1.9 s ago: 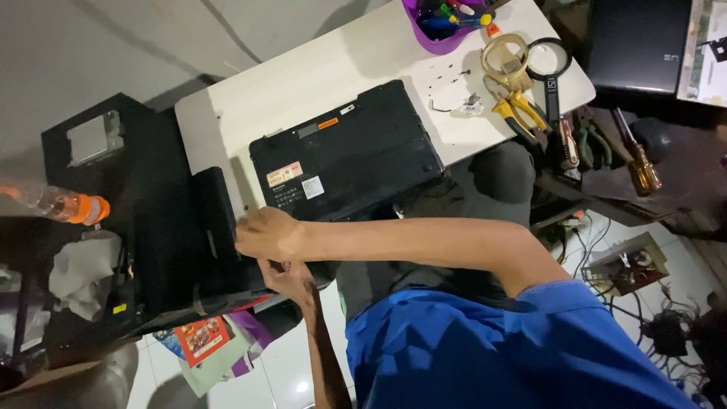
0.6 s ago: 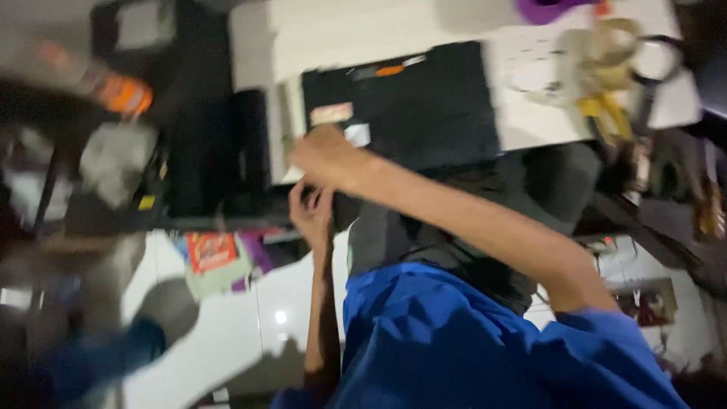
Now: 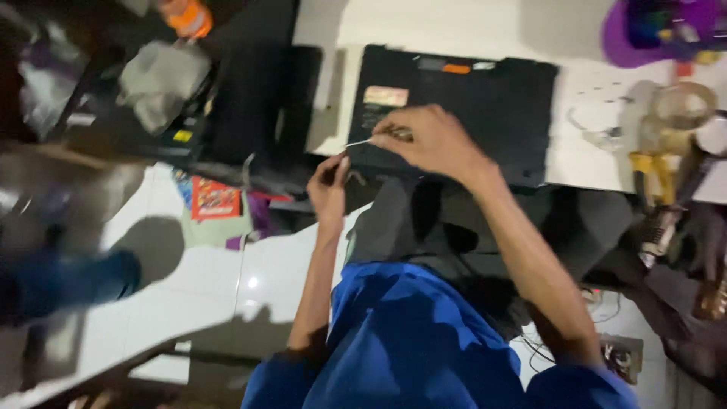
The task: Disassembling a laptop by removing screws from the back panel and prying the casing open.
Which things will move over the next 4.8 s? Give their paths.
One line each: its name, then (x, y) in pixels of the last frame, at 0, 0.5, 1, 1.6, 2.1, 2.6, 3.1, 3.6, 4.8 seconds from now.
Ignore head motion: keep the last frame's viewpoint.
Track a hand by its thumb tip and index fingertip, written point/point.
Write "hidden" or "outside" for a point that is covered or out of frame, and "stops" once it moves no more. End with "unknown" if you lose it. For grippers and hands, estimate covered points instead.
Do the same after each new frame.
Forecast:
small orange-handled screwdriver: (384, 136) hidden hidden (591, 91) (491, 180) (472, 190) (448, 176) (447, 176) hidden
left hand: (348, 161)/(342, 160) (340, 169)/(339, 163) (392, 210)/(397, 204) (459, 221)/(464, 221) (462, 189)/(467, 192) (442, 192)/(443, 189) (413, 173)/(418, 171) (415, 175)/(418, 171) (404, 173)/(414, 165)
right hand: (381, 140)/(382, 138) (570, 117)/(575, 113) (599, 105)/(599, 103) (602, 94)/(604, 89) (470, 184)/(465, 180) (452, 194)/(453, 188) (462, 184)/(448, 174) (459, 183)/(450, 180) (399, 156)/(419, 152)

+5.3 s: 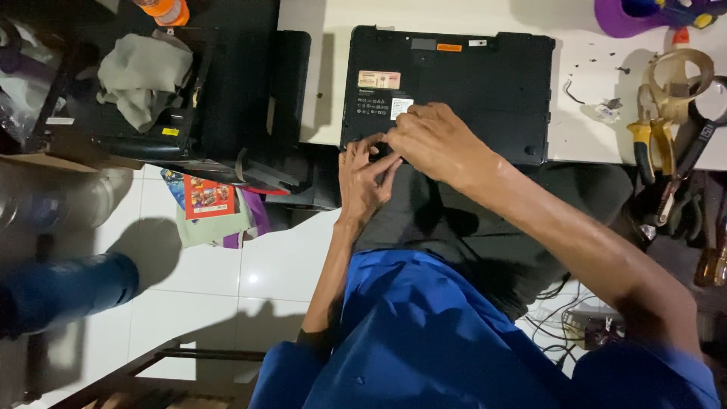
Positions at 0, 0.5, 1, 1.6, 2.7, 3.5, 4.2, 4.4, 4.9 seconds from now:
left hand: (399, 158)/(404, 152) (400, 151)/(399, 154) (400, 148)/(394, 152) (405, 153)/(400, 153) (401, 153)/(398, 156) (402, 152)/(400, 157) (405, 153)/(400, 158) (404, 153)/(405, 153) (412, 166)/(398, 138)
right hand: (390, 155)/(407, 148) (393, 148)/(398, 143) (390, 143)/(401, 148) (400, 151)/(407, 145) (401, 145)/(401, 145) (396, 143)/(405, 142) (409, 152)/(395, 138) (395, 142)/(415, 145) (407, 146)/(411, 140)

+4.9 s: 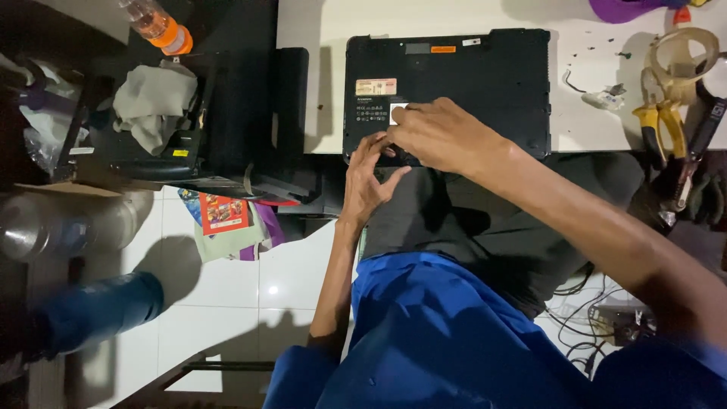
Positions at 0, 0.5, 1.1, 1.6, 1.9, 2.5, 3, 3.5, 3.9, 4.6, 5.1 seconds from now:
black laptop: (448, 95) (448, 95) (448, 95) (448, 95) (448, 95) (441, 116) (435, 113) (435, 121) (454, 119) (454, 122) (435, 118)
small orange-handled screwdriver: hidden hidden hidden hidden hidden (533, 187) (517, 189) (524, 169) (550, 148) (553, 113) (521, 112)
left hand: (410, 167)/(395, 141) (412, 163)/(399, 152) (398, 157)/(396, 164) (402, 158)/(402, 163) (393, 161)/(391, 156) (346, 168)/(350, 187) (347, 158)/(362, 173) (355, 169)/(372, 174) (402, 201)/(419, 199) (465, 226)/(487, 229) (486, 209)/(491, 212)
right hand: (404, 148)/(407, 142) (407, 151)/(410, 145) (385, 149)/(403, 159) (388, 146)/(405, 158) (434, 147)/(436, 153) (526, 182)/(515, 211) (492, 167)/(496, 193) (498, 148)/(507, 163) (525, 131)/(524, 147) (513, 115)/(516, 112) (491, 114)/(500, 119)

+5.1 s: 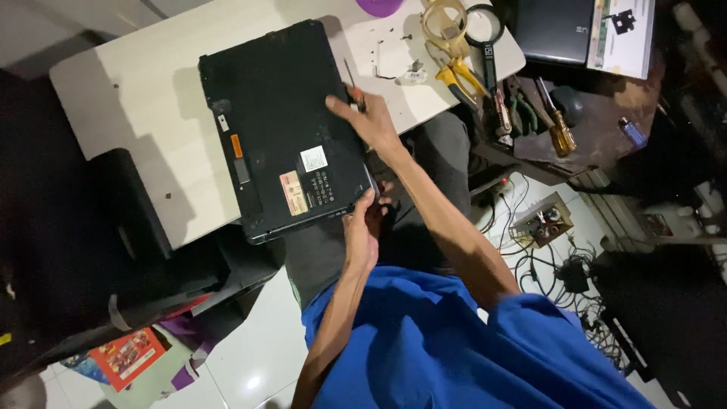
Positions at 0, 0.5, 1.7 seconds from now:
small orange-handled screwdriver: (356, 92) (373, 137) (388, 163)
left hand: (372, 188)/(379, 189) (371, 173)/(365, 185) (311, 186)/(323, 199)
right hand: (331, 105)/(343, 106) (352, 144)/(368, 152) (374, 169)/(373, 145)

